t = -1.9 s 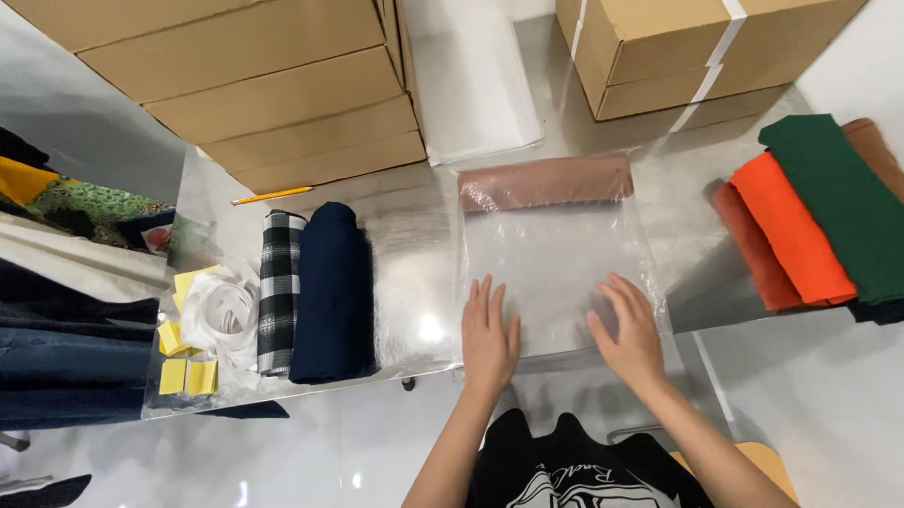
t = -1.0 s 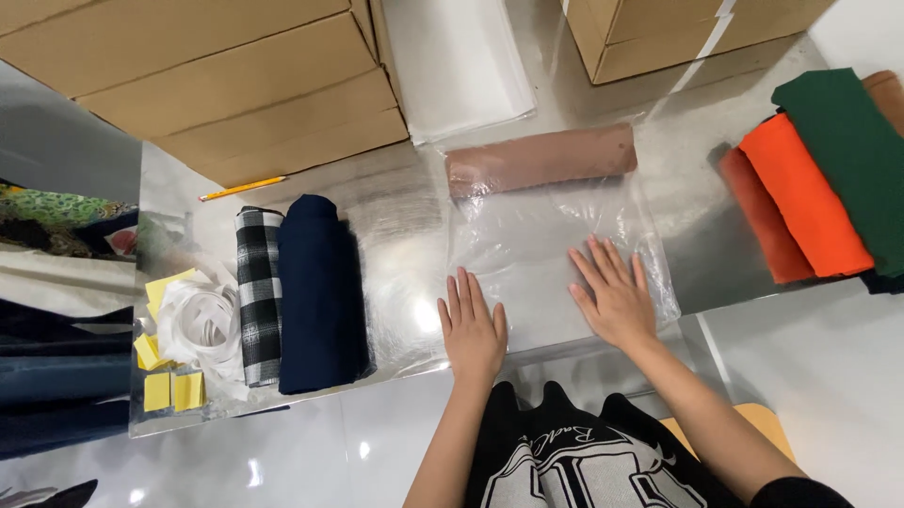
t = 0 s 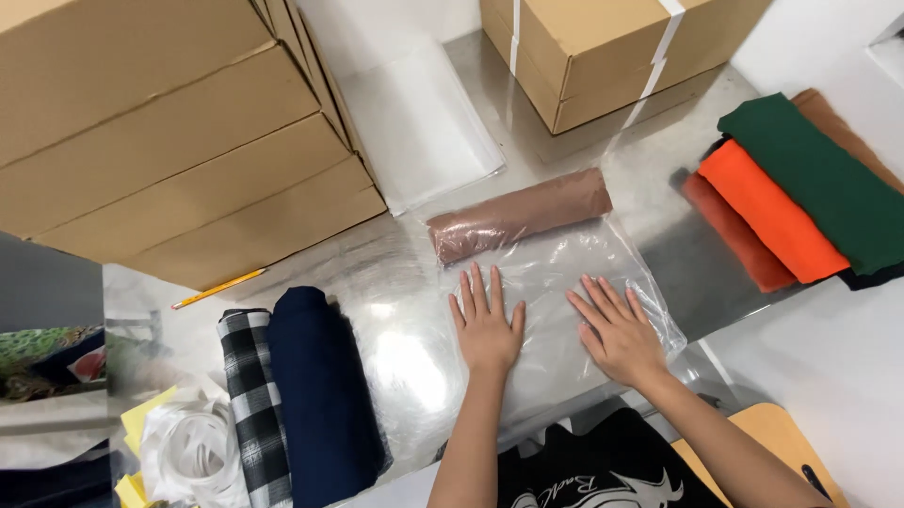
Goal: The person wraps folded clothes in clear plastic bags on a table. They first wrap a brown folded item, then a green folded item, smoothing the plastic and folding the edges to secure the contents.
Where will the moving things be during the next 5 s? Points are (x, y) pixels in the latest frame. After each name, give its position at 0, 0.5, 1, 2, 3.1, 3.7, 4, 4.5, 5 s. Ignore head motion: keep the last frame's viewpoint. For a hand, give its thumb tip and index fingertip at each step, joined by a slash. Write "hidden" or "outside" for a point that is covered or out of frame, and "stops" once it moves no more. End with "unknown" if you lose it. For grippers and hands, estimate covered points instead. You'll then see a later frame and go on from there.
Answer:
brown rolled cloth in clear plastic bag: (521, 222) (521, 222) (521, 222) (521, 222) (533, 220) (555, 242) (563, 256) (536, 231) (522, 223)
left hand: (524, 304)/(495, 270) (523, 308)/(498, 272) (503, 296)/(489, 268) (514, 293)/(472, 264) (523, 440)/(512, 439) (568, 480)/(526, 458) (613, 433)/(604, 391) (538, 337)/(499, 312) (535, 337)/(496, 311)
right hand: (579, 327)/(566, 295) (544, 320)/(529, 284) (498, 293)/(483, 267) (599, 262)/(606, 234) (688, 398)/(686, 399) (676, 444)/(649, 442) (675, 459)/(652, 455) (673, 444)/(665, 447) (678, 350)/(705, 315)

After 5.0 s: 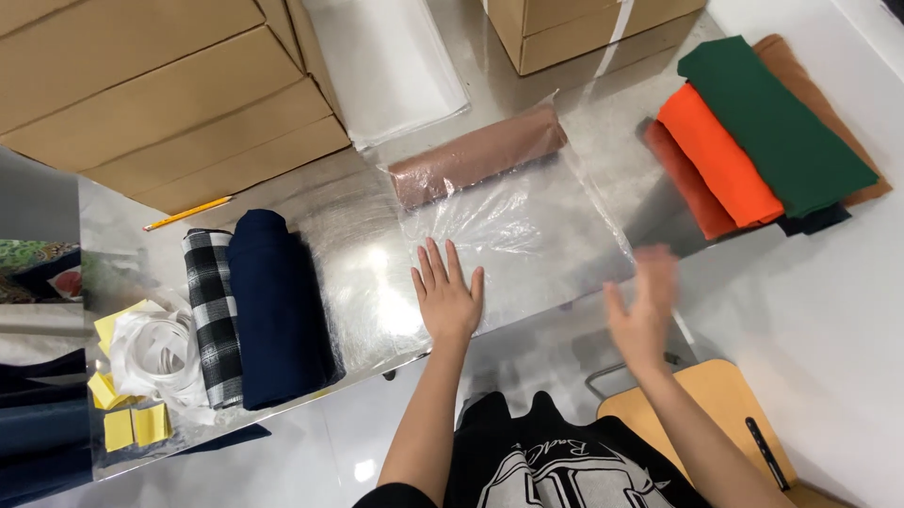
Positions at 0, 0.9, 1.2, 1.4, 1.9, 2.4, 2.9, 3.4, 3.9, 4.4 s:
left hand: (481, 268)/(448, 244) (481, 272)/(458, 240) (482, 254)/(468, 223) (482, 234)/(466, 204) (494, 239)/(474, 207) (495, 239)/(473, 208) (495, 239)/(466, 207) (470, 228)/(446, 205) (464, 197)/(444, 171) (497, 246)/(478, 219)
right hand: (609, 282)/(636, 250) (509, 273)/(485, 248) (508, 275)/(484, 248) (510, 271)/(490, 238) (515, 262)/(494, 234) (516, 229)/(498, 198) (520, 218)/(506, 194) (536, 207)/(529, 181) (529, 175)/(525, 153) (505, 228)/(498, 195)

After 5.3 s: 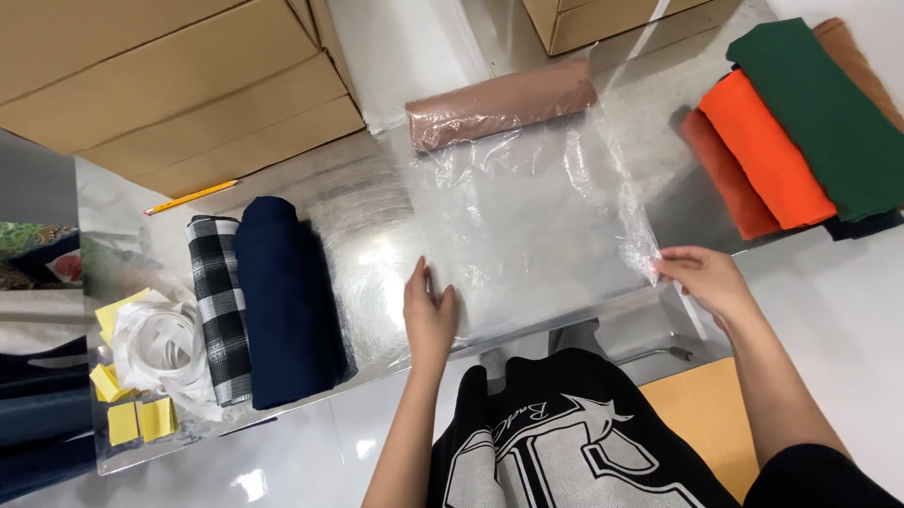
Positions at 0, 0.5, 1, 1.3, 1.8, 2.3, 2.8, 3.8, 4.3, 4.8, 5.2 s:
brown rolled cloth in clear plastic bag: (503, 113) (502, 110) (500, 113) (500, 110) (492, 114) (499, 88) (503, 153) (514, 205) stops
left hand: (448, 290)/(420, 260) (439, 282)/(435, 277) (431, 224)/(432, 223) (422, 216)/(425, 219) (377, 118)/(386, 120) (365, 66)/(373, 77) (410, 262)/(418, 267) (423, 300)/(398, 279) (505, 270)/(507, 227) (512, 266)/(509, 225) (513, 267)/(509, 230)
right hand: (657, 264)/(657, 257) (656, 278)/(661, 273) (620, 179)/(623, 182) (630, 176)/(624, 190) (660, 61)/(648, 75) (661, 6)/(648, 27) (640, 213)/(633, 230) (628, 251)/(644, 250) (498, 270)/(484, 254) (512, 289)/(497, 261) (524, 278)/(510, 247)

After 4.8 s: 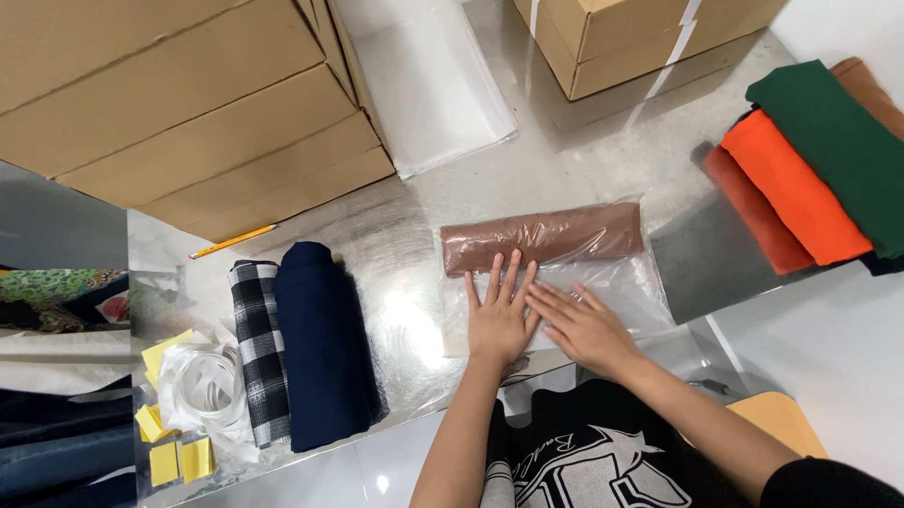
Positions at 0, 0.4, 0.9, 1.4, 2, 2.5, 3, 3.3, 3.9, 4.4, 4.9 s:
brown rolled cloth in clear plastic bag: (542, 243) (542, 243) (542, 243) (542, 243) (541, 245) (540, 244) (537, 244) (533, 246) (543, 218) (582, 204) (588, 245)
left hand: (541, 304)/(536, 264) (541, 305)/(536, 268) (521, 316)/(520, 281) (492, 321)/(471, 287) (442, 304)/(427, 295) (446, 296)/(442, 296) (446, 288)/(444, 295) (441, 283)/(442, 290) (435, 227)/(440, 231) (473, 222)/(472, 225) (485, 274)/(481, 273)
right hand: (542, 328)/(526, 301) (553, 316)/(538, 286) (574, 305)/(561, 275) (618, 301)/(617, 268) (658, 262)/(664, 260) (649, 259)/(648, 263) (645, 260)/(642, 265) (639, 257)/(637, 261) (660, 196)/(651, 202) (705, 204)/(706, 209) (708, 256)/(705, 256)

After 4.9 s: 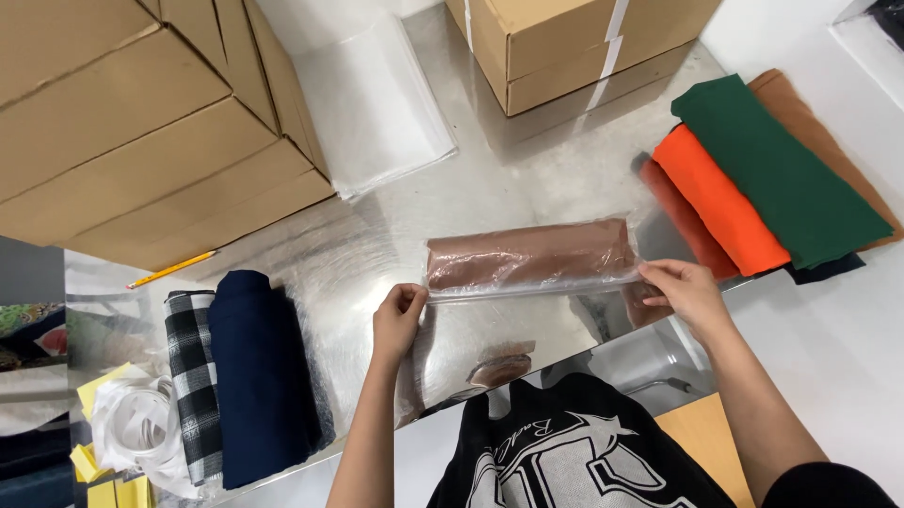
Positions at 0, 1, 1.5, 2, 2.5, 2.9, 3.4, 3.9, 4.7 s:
brown rolled cloth in clear plastic bag: (530, 258) (523, 288) (521, 285) (529, 291) (638, 203) (657, 205) stops
empty clear plastic bag: (374, 109) (374, 109) (374, 109) (374, 109) (374, 109) (374, 109) (368, 107) (434, 143) (478, 266)
left hand: (427, 293)/(424, 291) (405, 300)/(407, 301) (408, 300)/(409, 301) (410, 300)/(409, 299) (419, 298)/(402, 274) (425, 265)/(394, 240) (423, 258)/(389, 228) (403, 249)/(383, 233) (484, 309)/(504, 307)
right hand: (640, 268)/(639, 268) (562, 251)/(562, 239) (500, 268)/(530, 261) (535, 311)/(535, 258) (647, 217)/(680, 187) (549, 206)/(552, 175) (436, 150)/(449, 138) (515, 176)/(515, 173) (578, 238)/(571, 250)

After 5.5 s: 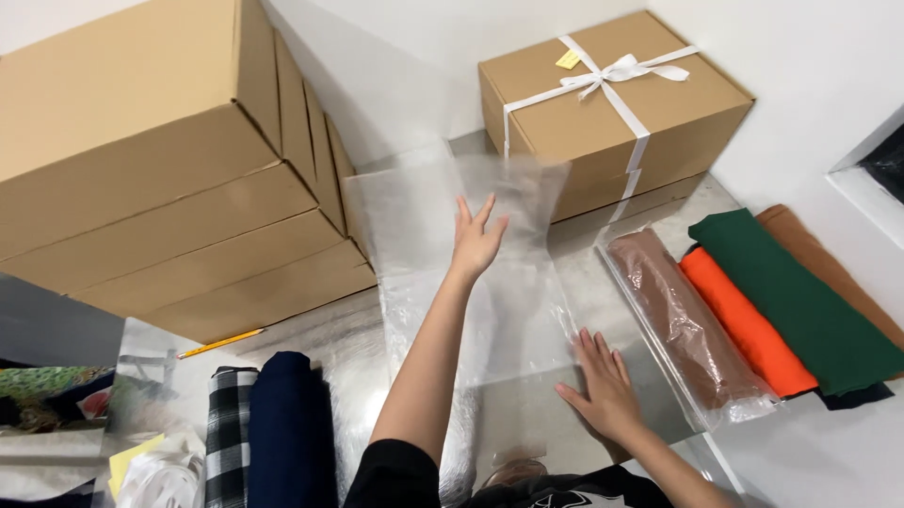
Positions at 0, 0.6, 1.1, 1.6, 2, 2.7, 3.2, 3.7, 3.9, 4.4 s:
empty clear plastic bag: (459, 268) (467, 283) (482, 309) (491, 320) (485, 320) (477, 314) (492, 310) stops
left hand: (503, 219)/(491, 211) (462, 388)/(441, 358) (593, 413)/(587, 395) (606, 402)/(598, 391) (592, 390)/(592, 397) (452, 463)/(425, 429) (491, 437)/(483, 415) (487, 435)/(484, 420) stops
right hand: (559, 382)/(575, 334) (596, 365)/(593, 355) (600, 381)/(605, 403) (614, 378)/(619, 389) (608, 385)/(605, 395) (614, 366)/(628, 384) (633, 354)/(643, 377) (634, 355)/(645, 377) (634, 353)/(643, 374) (636, 355)/(637, 371)

